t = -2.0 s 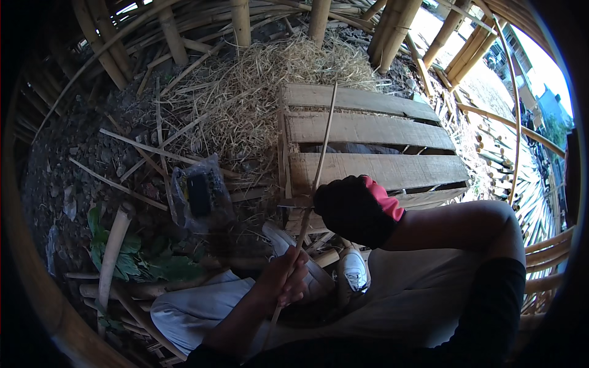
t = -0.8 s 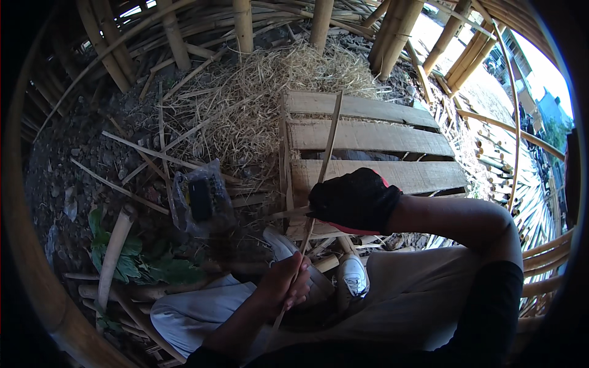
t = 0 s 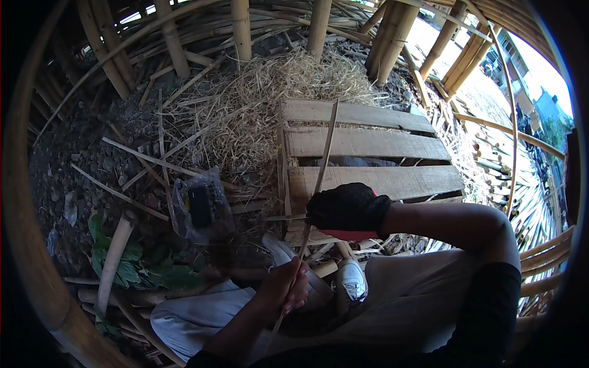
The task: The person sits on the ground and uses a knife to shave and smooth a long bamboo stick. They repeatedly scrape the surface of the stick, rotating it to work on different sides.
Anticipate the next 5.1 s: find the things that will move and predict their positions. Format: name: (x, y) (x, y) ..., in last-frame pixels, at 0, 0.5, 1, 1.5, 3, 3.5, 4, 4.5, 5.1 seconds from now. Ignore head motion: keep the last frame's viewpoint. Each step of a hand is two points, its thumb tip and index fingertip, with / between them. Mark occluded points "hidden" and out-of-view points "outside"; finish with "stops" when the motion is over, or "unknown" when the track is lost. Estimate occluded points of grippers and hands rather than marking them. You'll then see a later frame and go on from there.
long bamboo stick: (307, 229) (302, 230) (300, 228) (301, 228) (296, 232) (299, 237) (301, 242) (308, 238) (308, 224)
knife with steel blade: (303, 217) (299, 211) (296, 221) (294, 216) (299, 160) (315, 151) (336, 152) (339, 160) (331, 172)
left hand: (293, 256)/(301, 276) (291, 254)/(296, 276) (286, 251)/(294, 274) (286, 250)/(293, 273) (281, 247)/(290, 269) (287, 246)/(299, 268) (291, 246)/(305, 262) (298, 245)/(312, 259) (289, 258)/(299, 276)
right hand: (311, 222)/(315, 214) (305, 219)/(312, 213) (303, 230)/(314, 217) (300, 225)/(309, 213) (306, 180)/(312, 190) (329, 157)/(335, 161) (340, 167)/(345, 166) (347, 170)/(351, 169) (344, 175)/(348, 180)

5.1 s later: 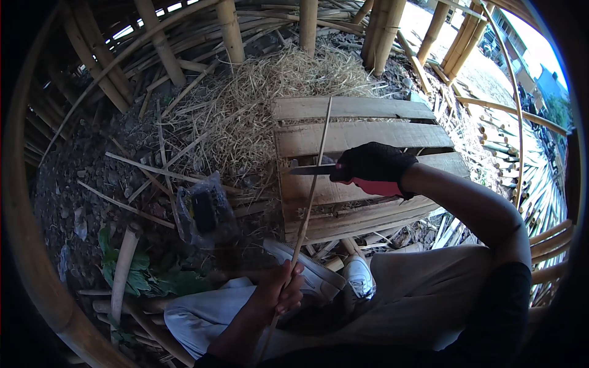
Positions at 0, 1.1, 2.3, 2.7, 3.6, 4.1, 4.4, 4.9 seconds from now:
knife with steel blade: (326, 169) (318, 160) (317, 171) (317, 180) (316, 178) (313, 182) (321, 160) (310, 179)
right hand: (339, 171)/(345, 175) (333, 166)/(336, 171) (331, 185)/(334, 192) (328, 181)/(337, 190) (324, 182)/(337, 192) (326, 183)/(329, 189) (336, 172)/(344, 180) (319, 187)/(334, 198)

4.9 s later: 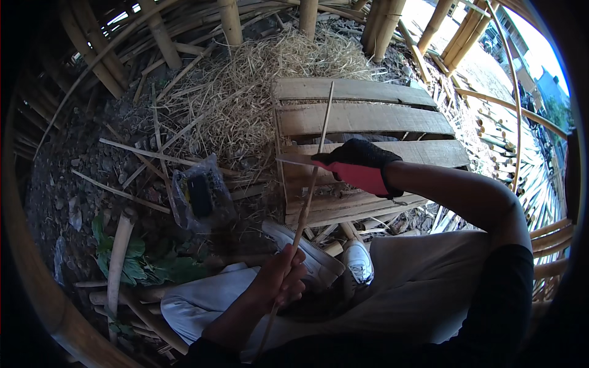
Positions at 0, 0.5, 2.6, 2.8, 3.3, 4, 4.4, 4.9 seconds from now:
knife with steel blade: (311, 160) (307, 191) (309, 170) (310, 170) (321, 128) (314, 145) (307, 177) (306, 182)
right hand: (321, 168)/(336, 179) (319, 171)/(333, 178) (324, 154)/(333, 160) (319, 167)/(327, 168) (322, 138)/(345, 156) (319, 159)/(329, 159) (323, 159)/(339, 168) (316, 176)/(332, 177)

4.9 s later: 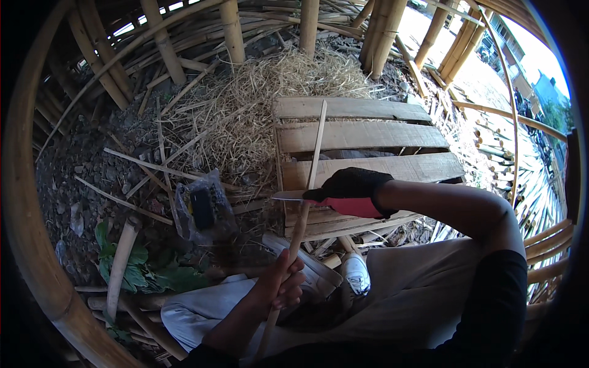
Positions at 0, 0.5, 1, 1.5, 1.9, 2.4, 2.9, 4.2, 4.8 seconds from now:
knife with steel blade: (304, 196) (310, 180) (300, 209) (313, 173) (302, 209) (317, 157) (317, 154) (313, 159) (314, 160)
right hand: (313, 190)/(328, 192) (321, 178)/(333, 185) (312, 197)/(326, 194) (323, 187)/(329, 185) (320, 193)/(329, 190) (323, 169)/(337, 172) (323, 167)/(340, 172) (314, 169)/(333, 177) (313, 174)/(336, 182)

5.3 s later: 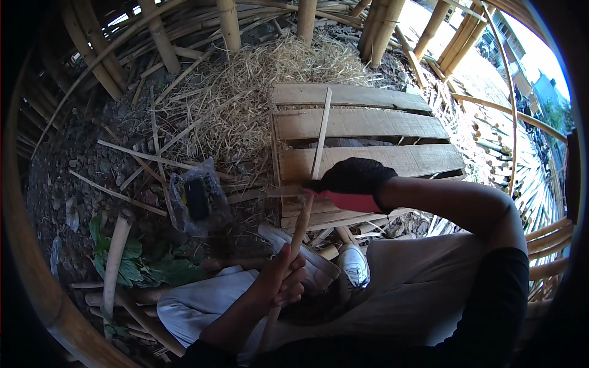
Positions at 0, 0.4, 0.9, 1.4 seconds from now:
knife with steel blade: (301, 190) (309, 156) (304, 174) (302, 204)
right hand: (317, 179)/(328, 181) (313, 163)/(335, 173) (307, 182)/(327, 182) (315, 191)/(326, 192)

